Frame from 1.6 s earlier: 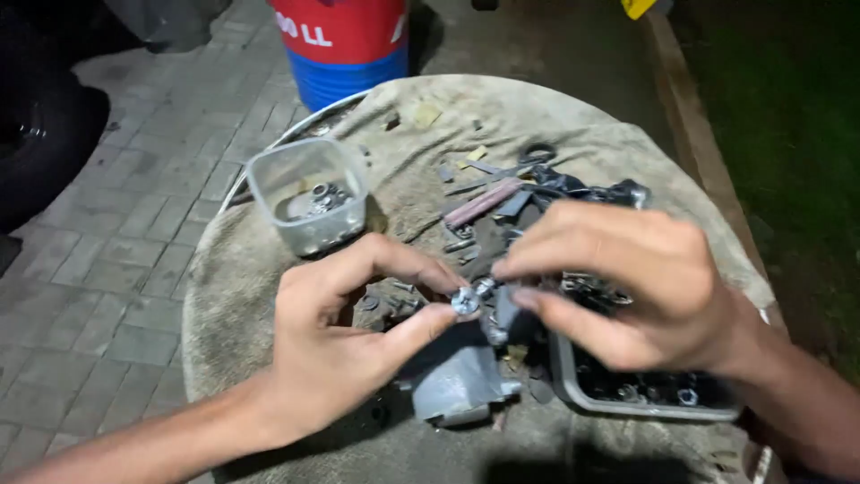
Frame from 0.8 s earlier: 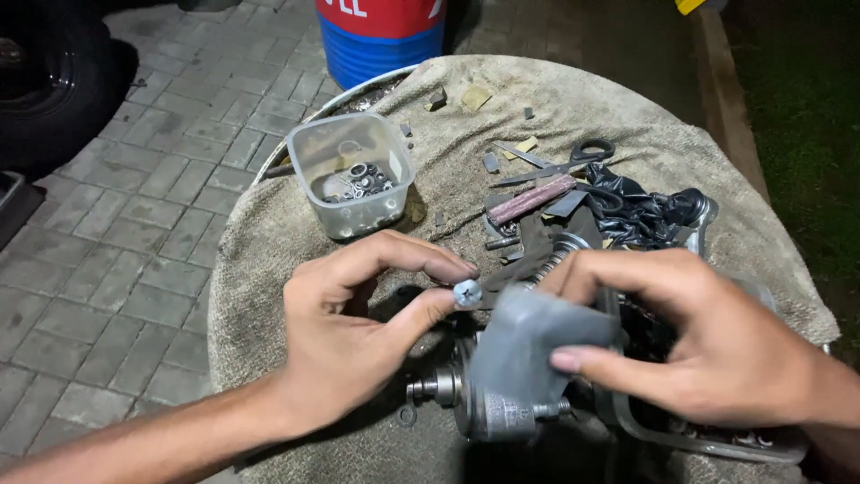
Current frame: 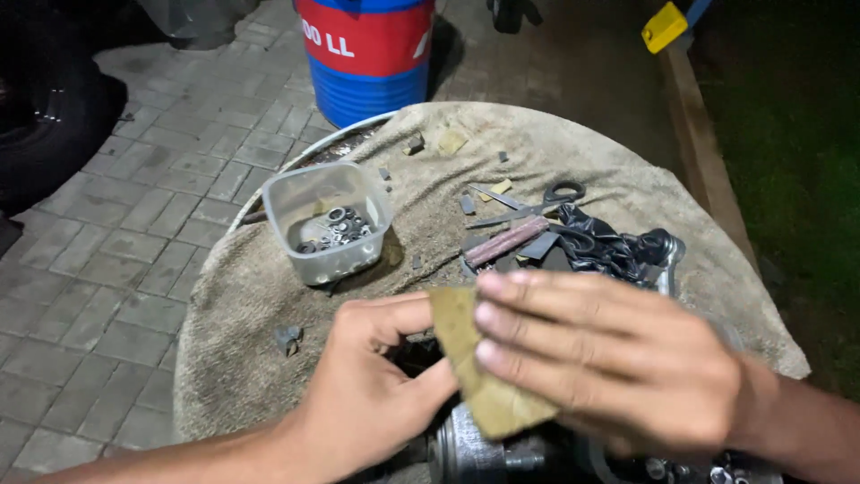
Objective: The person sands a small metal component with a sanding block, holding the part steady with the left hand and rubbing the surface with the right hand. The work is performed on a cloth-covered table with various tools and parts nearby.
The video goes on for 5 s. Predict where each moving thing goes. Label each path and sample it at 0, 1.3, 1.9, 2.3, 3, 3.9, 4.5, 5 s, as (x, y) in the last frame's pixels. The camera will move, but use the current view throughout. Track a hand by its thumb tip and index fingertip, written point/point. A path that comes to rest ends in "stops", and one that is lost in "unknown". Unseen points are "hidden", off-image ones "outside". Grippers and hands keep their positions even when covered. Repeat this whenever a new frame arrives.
yellow-backed gray sandpaper: (486, 366) (502, 383) (529, 324) (510, 340) (495, 369) (498, 366) (516, 344) (508, 342)
left hand: (494, 348)/(505, 318) (482, 370)/(502, 376) (498, 378)/(497, 364) (487, 366)/(486, 348) (470, 365)/(470, 373) (477, 367)/(476, 375) (488, 372)/(485, 368) (478, 368)/(484, 365)
right hand: (538, 414)/(481, 355) (559, 421)/(510, 377) (581, 351)/(541, 317) (552, 432)/(518, 392) (529, 468)/(478, 432) (561, 466)/(483, 438) (561, 419)/(491, 376) (593, 418)/(499, 390)

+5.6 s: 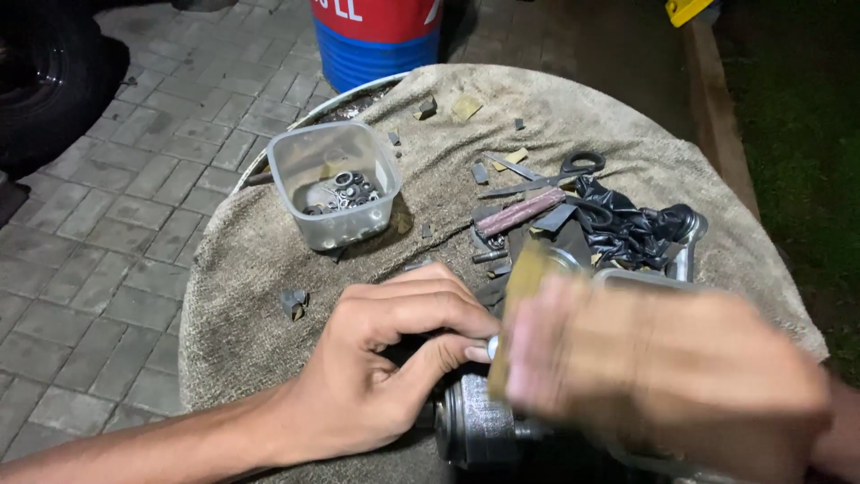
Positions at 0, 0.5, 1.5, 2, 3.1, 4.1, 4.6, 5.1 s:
yellow-backed gray sandpaper: (527, 325) (518, 345) (525, 320) (524, 319) (534, 307) (512, 386) (506, 373) (529, 323)
left hand: (481, 335)/(503, 337) (485, 334)/(494, 338) (502, 360)/(495, 354) (500, 356)/(495, 345) (490, 345)/(493, 329) (489, 342)/(493, 352) (491, 353)/(496, 351) (489, 357)/(489, 367)
right hand: (593, 435)/(530, 384) (556, 438)/(491, 405) (581, 406)/(513, 359) (567, 389)/(502, 357) (579, 391)/(519, 360) (575, 374)/(524, 349) (563, 458)/(493, 417) (550, 459)/(518, 406)

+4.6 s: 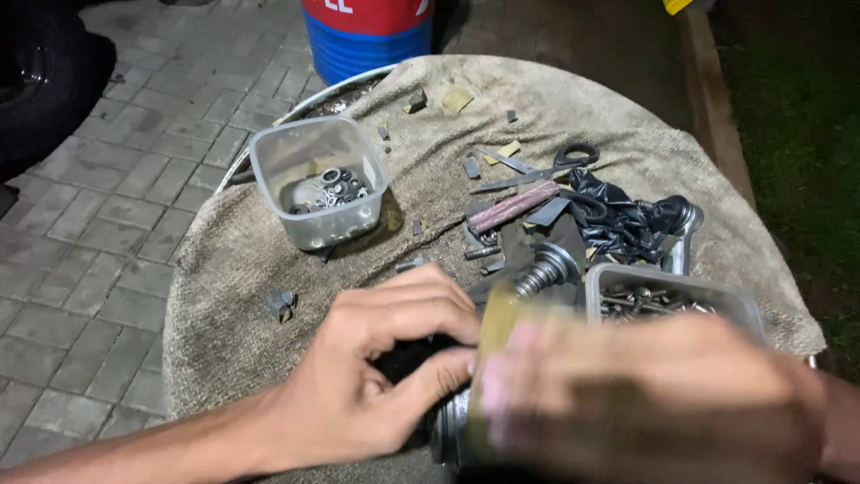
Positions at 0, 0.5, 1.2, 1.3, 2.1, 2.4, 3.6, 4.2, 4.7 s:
yellow-backed gray sandpaper: (503, 374) (526, 321) (516, 322) (508, 381) (503, 337) (523, 316) (506, 370) (527, 313) (516, 312)
left hand: (486, 354)/(492, 351) (485, 359)/(485, 368) (488, 344)/(485, 343) (482, 340)/(481, 339) (486, 350)/(476, 344) (491, 355)/(484, 340) (484, 352)/(495, 345) (482, 347)/(498, 345) (489, 347)/(487, 334)
right hand: (562, 461)/(489, 420) (549, 461)/(516, 408) (575, 428)/(520, 357) (550, 329)/(503, 334) (565, 339)/(493, 291) (615, 383)/(525, 330) (553, 444)/(516, 385) (578, 428)/(507, 378) (565, 381)/(512, 330)

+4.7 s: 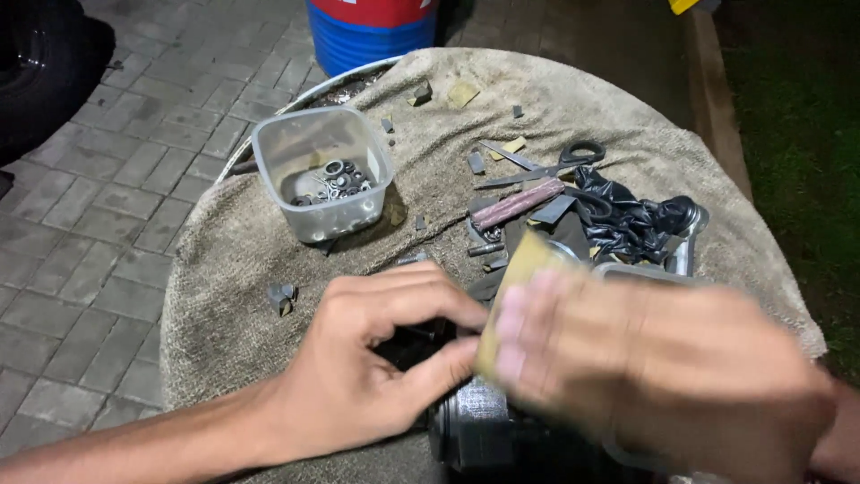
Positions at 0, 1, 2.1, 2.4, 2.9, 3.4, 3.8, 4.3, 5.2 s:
small silver screw: (487, 354) (487, 359) (501, 346) (502, 358) (518, 353) (511, 334) hidden hidden hidden
yellow-backed gray sandpaper: (521, 312) (515, 370) (548, 268) (568, 272) (559, 268) (564, 262) (515, 327) (518, 292) (514, 288)
left hand: (495, 347)/(493, 333) (491, 353)/(499, 356) (492, 339)/(496, 335) (497, 346)/(500, 338) (512, 340)/(513, 336) (508, 317)/(508, 315) (492, 300)/(490, 299) (479, 313)/(482, 306) (491, 316)/(483, 312)
right hand: (569, 382)/(516, 329) (567, 456)/(516, 392) (593, 331)/(524, 294) (567, 336)/(503, 298) (588, 325)/(521, 282) (603, 328)/(536, 283) (546, 396)/(497, 361) (577, 395)/(504, 341) (542, 379)/(499, 337)

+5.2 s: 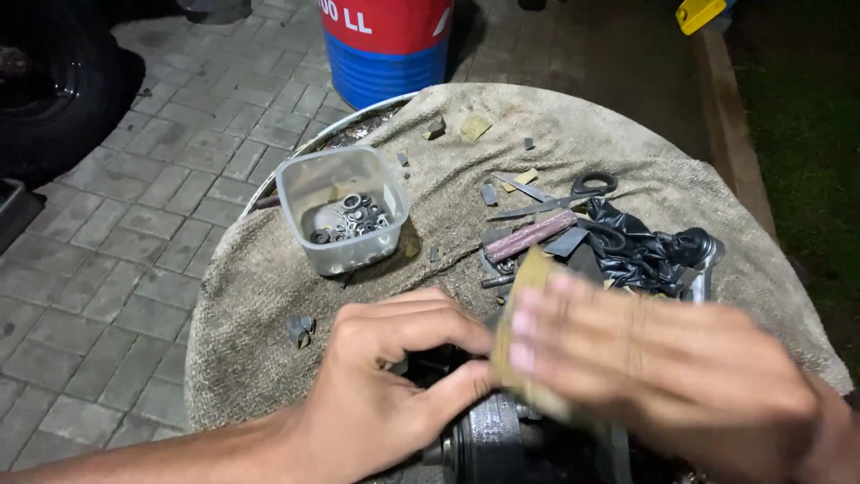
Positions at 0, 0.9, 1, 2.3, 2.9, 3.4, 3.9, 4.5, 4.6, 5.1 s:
yellow-backed gray sandpaper: (532, 333) (523, 362) (533, 340) (520, 374) (535, 334) (534, 341) (535, 338) (523, 405) (541, 334) (539, 346)
left hand: (509, 363)/(501, 357) (504, 363)/(509, 354) (503, 358)/(506, 350) (502, 363)/(501, 361) (510, 368)/(512, 366) (503, 353)/(516, 358) (513, 363)/(514, 358) (504, 370)/(506, 358) (504, 368)/(507, 357) (502, 363)/(509, 374)
right hand: (561, 428)/(518, 384) (564, 467)/(512, 409) (560, 420)/(515, 375) (571, 467)/(505, 421) (582, 386)/(522, 354) (584, 440)/(516, 390) (575, 427)/(515, 386) (564, 480)/(513, 438) (566, 429)/(524, 391) (576, 451)/(537, 420)

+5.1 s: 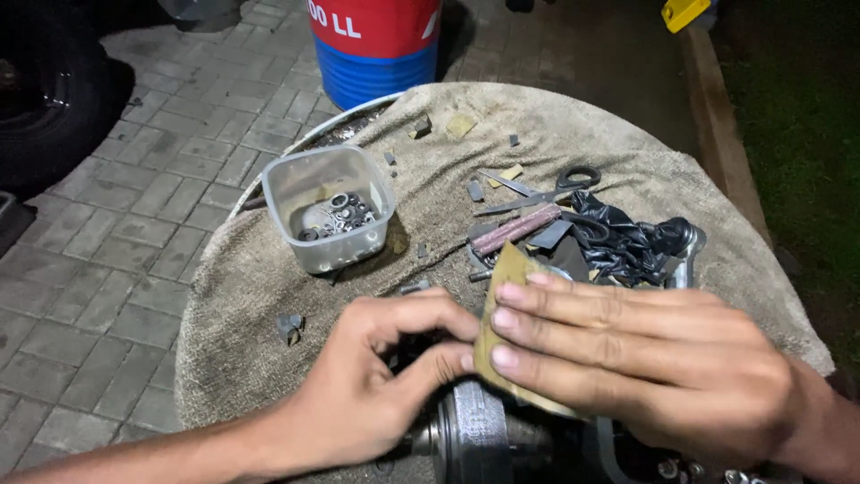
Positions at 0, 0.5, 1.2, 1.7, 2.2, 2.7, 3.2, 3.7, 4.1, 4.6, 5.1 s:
yellow-backed gray sandpaper: (516, 331) (520, 323) (511, 345) (508, 354) (506, 363) (506, 370) (517, 328) (520, 343) (504, 374) (508, 349) (512, 335)
left hand: (482, 349)/(490, 360) (481, 347)/(492, 356) (488, 357)/(490, 365) (490, 364)/(487, 358) (496, 373)/(489, 361) (492, 368)/(493, 363) (489, 361)/(494, 366) stops
right hand: (552, 430)/(516, 402) (565, 396)/(500, 360) (575, 445)/(495, 410) (570, 446)/(494, 410) (574, 455)/(497, 412) (568, 460)/(494, 424) (585, 429)/(506, 396) (571, 442)/(498, 414) (570, 468)/(492, 424) (573, 452)/(496, 414) (602, 382)/(514, 334)

